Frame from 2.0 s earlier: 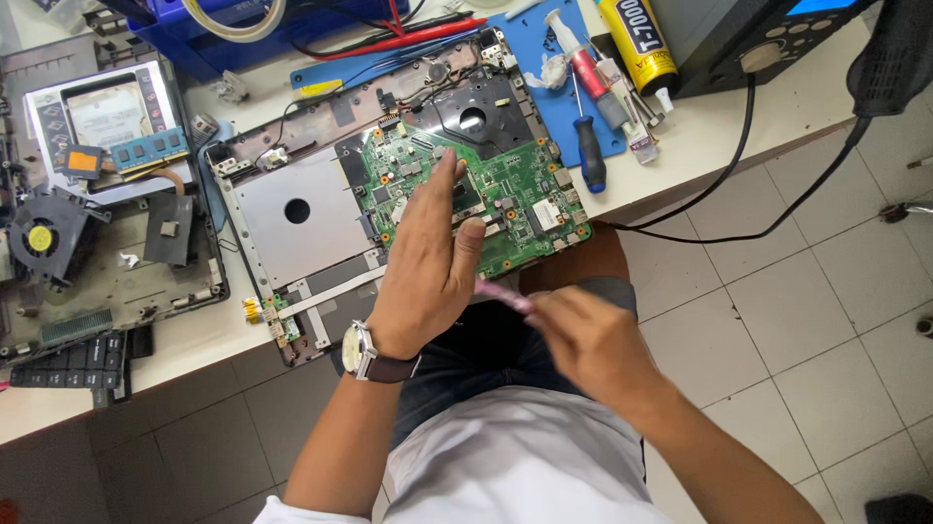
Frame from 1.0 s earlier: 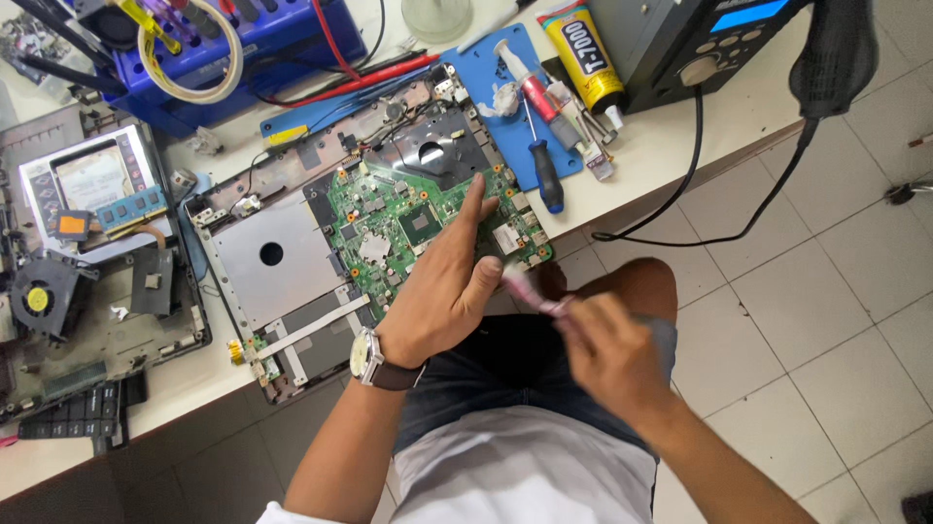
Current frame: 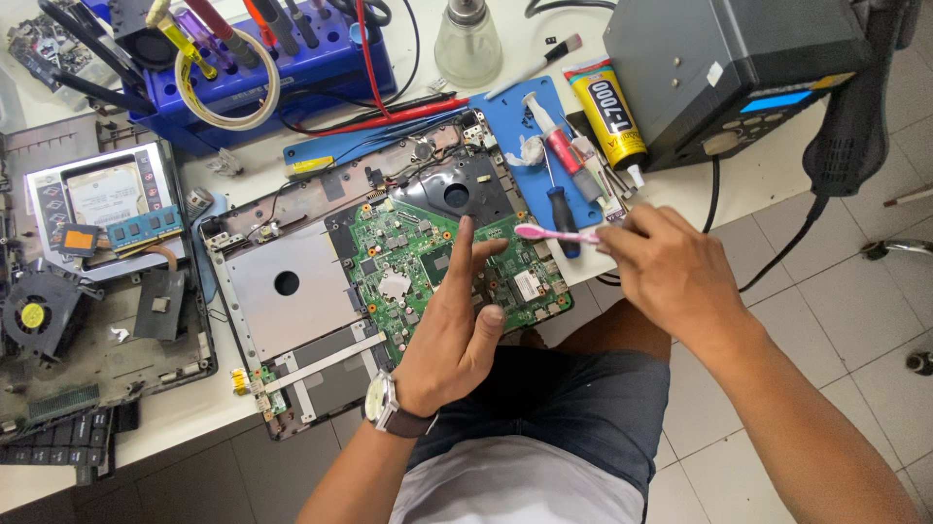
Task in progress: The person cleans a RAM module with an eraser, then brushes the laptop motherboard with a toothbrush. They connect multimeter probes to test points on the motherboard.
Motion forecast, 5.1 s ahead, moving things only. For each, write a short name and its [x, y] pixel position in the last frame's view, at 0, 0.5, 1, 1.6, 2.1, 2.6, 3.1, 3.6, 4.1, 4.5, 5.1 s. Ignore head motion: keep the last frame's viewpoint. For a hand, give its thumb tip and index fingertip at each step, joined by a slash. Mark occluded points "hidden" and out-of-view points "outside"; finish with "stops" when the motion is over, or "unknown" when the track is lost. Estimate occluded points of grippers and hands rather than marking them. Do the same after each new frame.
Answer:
pink and white toothbrush: [586, 236] [602, 187] [470, 245] [481, 216] [481, 195] [476, 219] [445, 216] [496, 191] [538, 169] hidden hidden
left hand: [496, 308]/[466, 220] [500, 318]/[472, 242] [418, 302]/[410, 294] [431, 316]/[397, 276] [424, 316]/[393, 277] [426, 327]/[393, 284] [428, 327]/[393, 283] [407, 306]/[388, 312] [432, 281]/[405, 230] [427, 270]/[394, 224] [428, 221]/[392, 186]
right hand: [608, 243]/[598, 242] [626, 200]/[615, 180] [485, 243]/[484, 241] [491, 220]/[491, 213] [498, 196]/[494, 192] [490, 223]/[486, 219] [457, 216]/[455, 214] [509, 201]/[503, 190] [537, 179]/[541, 156] [429, 102]/[432, 111] [440, 112]/[435, 101]

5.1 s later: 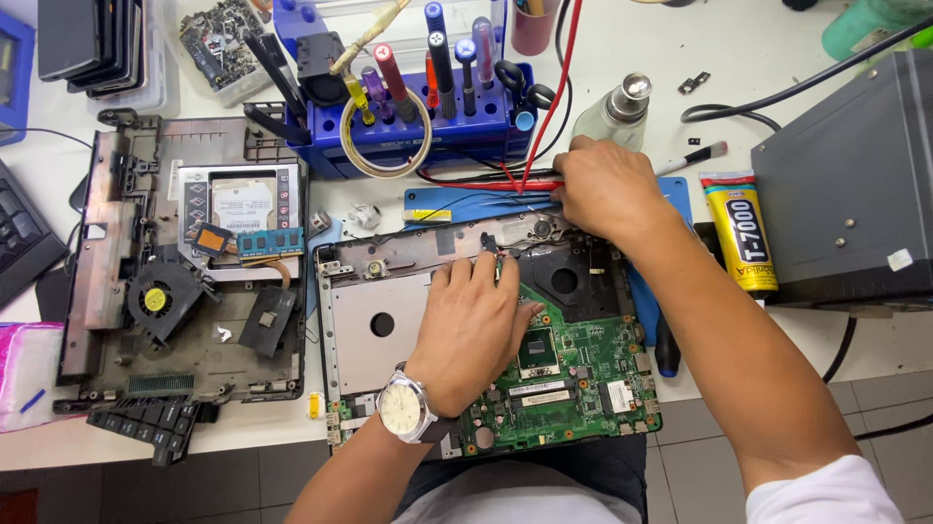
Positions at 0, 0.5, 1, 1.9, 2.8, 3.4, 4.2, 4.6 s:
red multimeter probe: [531, 185] [523, 190] [584, 242] [406, 299] [399, 330] [411, 342] stops
black multimeter probe: [529, 175] [525, 180] [584, 224] [580, 291] [513, 257] stops
left hand: [536, 309]/[508, 264] [534, 306]/[510, 251] [526, 304]/[502, 253] [429, 274]/[432, 270] [447, 304]/[446, 300] [453, 314]/[452, 313] [452, 313]/[452, 312] [454, 312]/[457, 305]
right hand: [565, 192]/[561, 177] [561, 188]/[558, 176] [619, 223]/[596, 220] [552, 308]/[549, 300] [486, 263]/[487, 260] stops

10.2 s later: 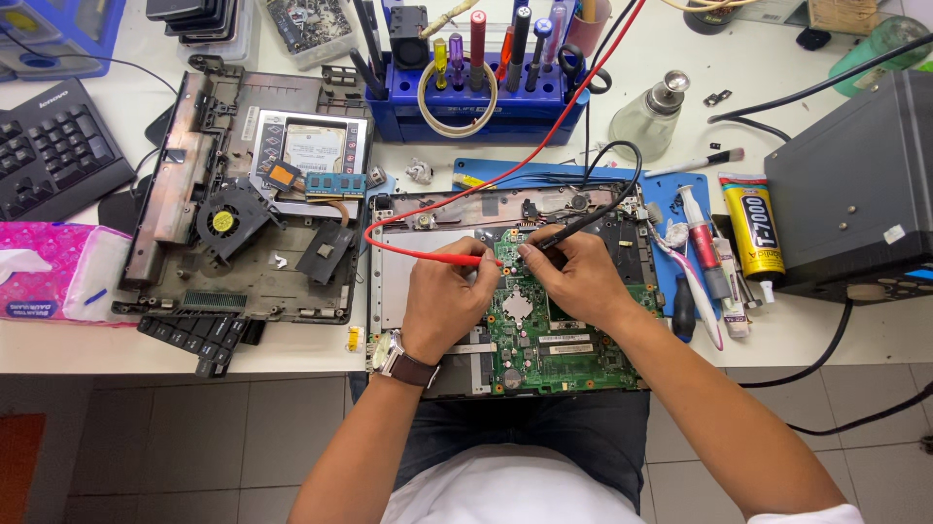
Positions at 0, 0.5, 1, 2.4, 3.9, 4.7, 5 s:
red multimeter probe: [462, 259] [464, 259] [466, 258] [467, 258] [468, 258] [494, 255] [504, 272]
black multimeter probe: [561, 234] [553, 236] [555, 235] [555, 233] [563, 233] [597, 248] [594, 247]
left hand: [489, 254]/[494, 261] [491, 258]/[496, 262] [492, 257]/[497, 262] [492, 257]/[497, 261] [492, 258]/[496, 266] [530, 262]/[526, 266] [539, 276]/[534, 278]
right hand: [525, 248]/[524, 251] [522, 253]/[521, 258] [521, 255]/[521, 258] [522, 254]/[519, 257] [524, 243]/[520, 245] [561, 259]/[556, 258] [555, 254]/[553, 253]

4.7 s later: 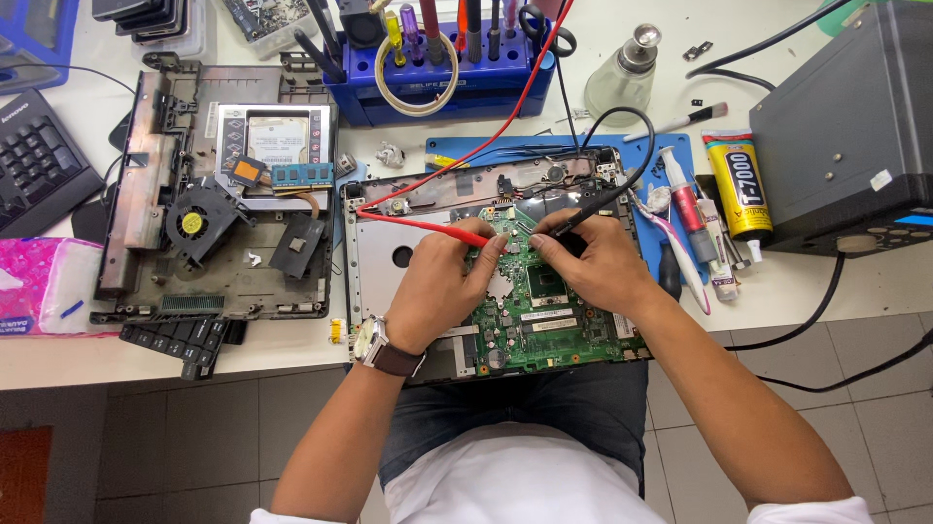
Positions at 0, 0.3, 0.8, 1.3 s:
red multimeter probe: [465, 236] [477, 252] stops
black multimeter probe: [573, 220] [570, 220] [555, 207] [555, 204]
left hand: [502, 240]/[499, 244] [512, 253]/[509, 256] stops
right hand: [537, 234]/[532, 234] [531, 230]/[528, 229] [521, 217]/[521, 226] [522, 217]/[523, 229]

